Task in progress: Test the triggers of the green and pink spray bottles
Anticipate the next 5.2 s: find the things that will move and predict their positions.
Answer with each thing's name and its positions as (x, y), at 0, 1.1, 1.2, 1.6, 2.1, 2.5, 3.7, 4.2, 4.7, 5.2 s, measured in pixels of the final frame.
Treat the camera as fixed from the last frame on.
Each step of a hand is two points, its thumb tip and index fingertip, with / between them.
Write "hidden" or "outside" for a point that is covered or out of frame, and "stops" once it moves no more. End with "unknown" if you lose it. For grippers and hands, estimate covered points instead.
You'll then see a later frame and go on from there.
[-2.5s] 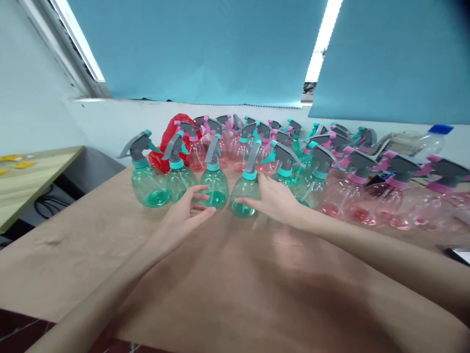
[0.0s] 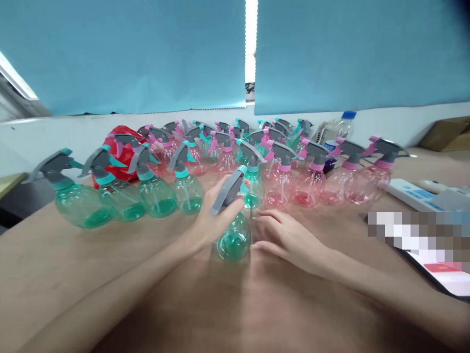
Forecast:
right hand: (255, 246)/(254, 223) (269, 245)/(264, 219) stops

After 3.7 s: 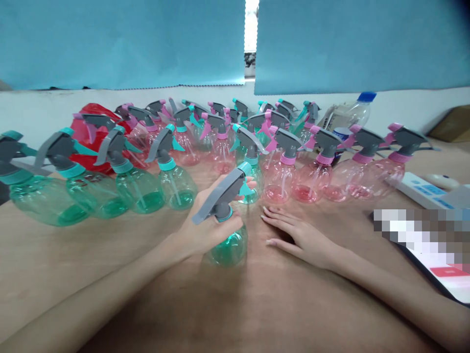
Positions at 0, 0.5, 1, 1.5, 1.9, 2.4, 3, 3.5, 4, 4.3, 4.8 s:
left hand: (242, 213)/(257, 186) (240, 210)/(251, 182) (238, 210)/(246, 185) (237, 211)/(241, 198) (234, 209)/(235, 198) (237, 210)/(244, 182) (237, 209)/(242, 191) (238, 208)/(244, 188) (235, 209)/(238, 194) (237, 209)/(237, 196) (237, 209)/(245, 182)

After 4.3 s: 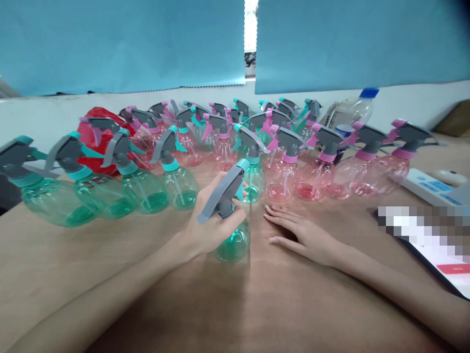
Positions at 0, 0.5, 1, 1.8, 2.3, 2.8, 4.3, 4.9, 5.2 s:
green spray bottle: (229, 224) (230, 222) (231, 222) (231, 222) (229, 221) hidden (219, 203) (212, 177) (210, 177)
left hand: (239, 207)/(240, 195) (239, 207)/(247, 181) (241, 206)/(248, 178) (242, 206)/(251, 177) (239, 205)/(244, 186) unknown

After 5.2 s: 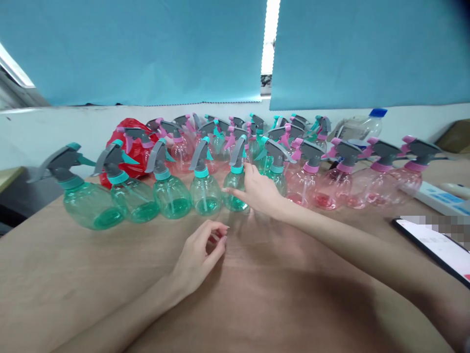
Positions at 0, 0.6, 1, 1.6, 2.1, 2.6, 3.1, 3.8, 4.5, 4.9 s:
green spray bottle: (275, 179) (275, 179) (272, 179) (280, 208) (288, 231) (288, 228) (286, 225) stops
left hand: (224, 238)/(227, 236) (251, 236)/(257, 234) (267, 230)/(268, 230) (295, 198)/(275, 170) (308, 206)/(310, 191) (295, 207)/(298, 199) (300, 202)/(302, 193) (302, 208)/(303, 183) (303, 211)/(303, 183) (299, 213)/(306, 185)
right hand: (226, 190)/(243, 166) (287, 187)/(292, 182) (272, 185)/(277, 164) (277, 217)/(279, 193) (305, 261)/(290, 216) (305, 244)/(295, 225) (305, 244)/(296, 224) (306, 245)/(295, 227) stops

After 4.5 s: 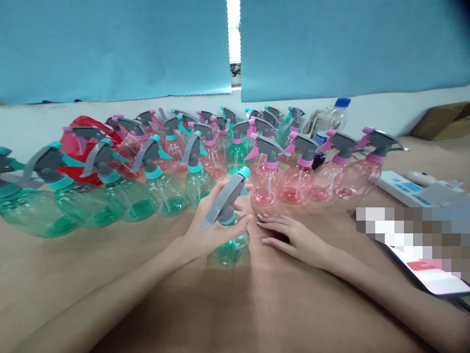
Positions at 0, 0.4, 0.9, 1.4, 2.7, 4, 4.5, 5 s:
left hand: (245, 216)/(244, 187) (240, 218)/(246, 189) (239, 216)/(242, 193) (242, 215)/(243, 195) (240, 213)/(247, 189) (237, 214)/(242, 194) (238, 213)/(239, 196) (237, 213)/(243, 187)

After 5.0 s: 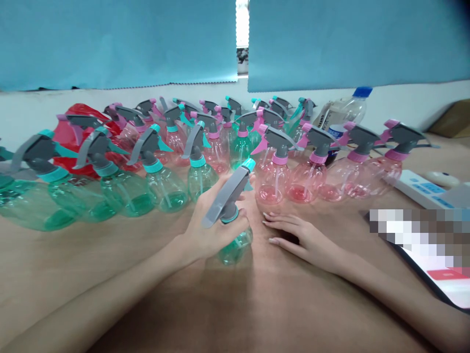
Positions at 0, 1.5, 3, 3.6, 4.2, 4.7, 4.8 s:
left hand: (244, 212)/(251, 184) (245, 208)/(250, 187) (243, 211)/(250, 184) (244, 209)/(253, 184) (241, 210)/(250, 187) (244, 207)/(242, 199) (244, 207)/(242, 199)

